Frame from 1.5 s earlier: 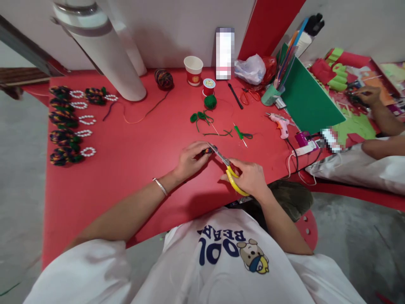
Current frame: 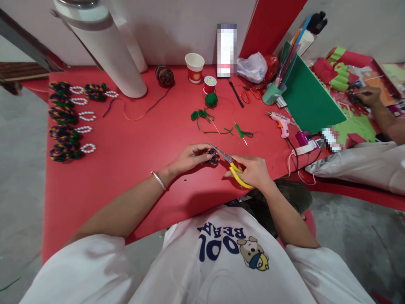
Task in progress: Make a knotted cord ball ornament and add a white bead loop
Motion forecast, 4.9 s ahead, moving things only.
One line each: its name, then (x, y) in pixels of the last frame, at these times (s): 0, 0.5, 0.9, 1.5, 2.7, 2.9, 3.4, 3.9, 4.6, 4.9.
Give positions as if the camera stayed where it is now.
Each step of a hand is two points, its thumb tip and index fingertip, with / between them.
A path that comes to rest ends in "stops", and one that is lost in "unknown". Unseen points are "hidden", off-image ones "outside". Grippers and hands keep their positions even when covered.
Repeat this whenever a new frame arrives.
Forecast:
yellow-handled scissors: (232, 165) (263, 138) (265, 133) (268, 137) stops
multicolored knotted cord ball: (213, 158) (212, 155) (210, 151) (195, 133) (197, 132) (199, 132) (200, 131) (200, 132) (200, 135) (199, 132)
left hand: (214, 156)/(217, 153) (212, 152)/(215, 139) (209, 147)/(210, 138) (191, 125)/(191, 125) (196, 135)/(194, 123) (196, 135)/(196, 123) (194, 132)/(196, 123) (199, 138)/(197, 124) (195, 130)/(197, 127) (194, 129)/(194, 126)
right hand: (225, 170)/(229, 157) (255, 144)/(266, 134) (255, 135)/(258, 131) (200, 132)/(198, 122) (204, 134)/(199, 128) (206, 134)/(200, 124) (208, 130)/(203, 124) (208, 129)/(204, 122) (206, 130)/(207, 123) (200, 138)/(204, 130)

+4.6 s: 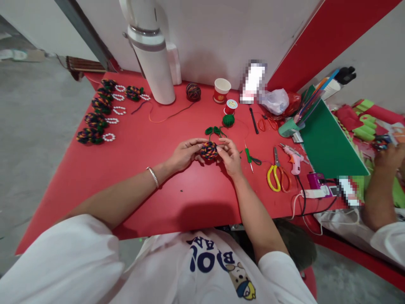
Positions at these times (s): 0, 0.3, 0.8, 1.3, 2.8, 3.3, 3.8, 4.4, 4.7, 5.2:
multicolored knotted cord ball: (209, 151) (209, 148) (208, 145) (208, 146) (209, 162) (205, 156) (208, 169) (206, 166) (205, 166) (209, 169)
left hand: (205, 145)/(208, 142) (205, 144)/(205, 141) (203, 148)/(205, 139) (203, 151)/(206, 139) (206, 155)/(208, 152) (199, 152)/(194, 160) (213, 171)/(209, 168) (205, 158)/(200, 163) (209, 168)/(207, 167) (206, 166)/(207, 164)
right hand: (216, 148)/(218, 141) (207, 154)/(214, 147) (208, 154)/(212, 142) (208, 153)/(211, 142) (221, 147)/(219, 141) (215, 151)/(214, 154) (208, 157)/(207, 163) (212, 157)/(211, 162) (206, 161)/(205, 165) (207, 152)/(205, 158)

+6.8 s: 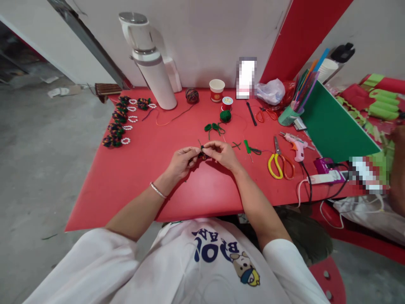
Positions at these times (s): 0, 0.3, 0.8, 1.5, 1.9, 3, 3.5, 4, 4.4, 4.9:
multicolored knotted cord ball: (203, 155) (203, 157) (203, 154) (203, 151) (204, 154) (205, 150) (203, 147) (197, 143) (195, 142) (206, 152)
left hand: (201, 150)/(199, 153) (202, 150)/(200, 154) (201, 149)/(198, 151) (197, 147)/(195, 150) (197, 148)/(196, 149) (208, 155)/(201, 154) (207, 151)/(202, 150) (199, 148)/(196, 148) (198, 148)/(194, 148) (200, 152)/(199, 151)
right hand: (204, 150)/(204, 150) (205, 151)/(206, 154) (210, 147)/(213, 149) (217, 144)/(220, 143) (219, 144)/(219, 139) (209, 143)/(211, 145) (206, 146)/(207, 149) (200, 154)/(200, 156) (199, 156)/(200, 159) (206, 149)/(205, 138)

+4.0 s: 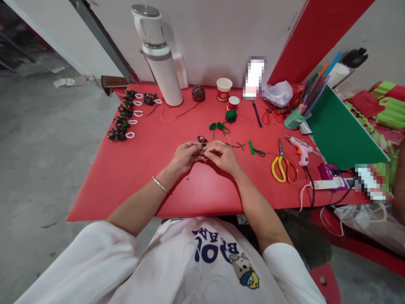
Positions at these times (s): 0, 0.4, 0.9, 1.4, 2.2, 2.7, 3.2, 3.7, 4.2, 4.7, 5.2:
multicolored knotted cord ball: (202, 142) (201, 140) (211, 151) (211, 143) (208, 152) (208, 148) stops
right hand: (204, 152)/(205, 155) (204, 154)/(204, 158) (212, 148)/(211, 137) (214, 142)/(217, 139) (212, 143)/(212, 147) (220, 139)/(219, 142) (209, 149)/(207, 146) (211, 149)/(209, 146) (213, 142)/(213, 139) (211, 144)/(212, 143) (204, 152)/(207, 143)

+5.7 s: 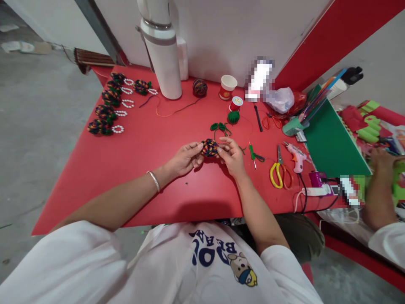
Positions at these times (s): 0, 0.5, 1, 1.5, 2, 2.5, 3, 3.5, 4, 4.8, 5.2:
multicolored knotted cord ball: (209, 149) (208, 148) (210, 147) (213, 153) (201, 168) stops
left hand: (205, 145)/(204, 150) (204, 144)/(202, 150) (209, 154)/(210, 149) (208, 156)/(210, 153) (201, 167)/(205, 161) (196, 153)/(197, 157) (199, 143)/(199, 145) (203, 139)/(198, 147) (200, 142)/(200, 147) (199, 132)/(201, 137) (205, 141)/(196, 150)
right hand: (216, 148)/(218, 140) (209, 154)/(213, 141) (211, 150)/(215, 139) (210, 156)/(212, 143) (205, 156)/(199, 150) (211, 143)/(207, 143) (198, 148)/(199, 139) (198, 144)/(200, 145) stops

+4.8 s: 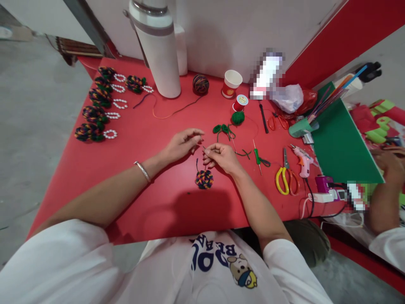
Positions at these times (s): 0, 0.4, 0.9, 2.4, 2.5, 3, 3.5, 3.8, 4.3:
left hand: (202, 138)/(204, 142) (208, 147)/(198, 156) (201, 149)/(201, 152) (204, 147)/(199, 154) (203, 148)/(200, 153) (203, 151)/(201, 153) (202, 140)/(198, 143) (207, 142)/(198, 152) (206, 145)/(200, 150)

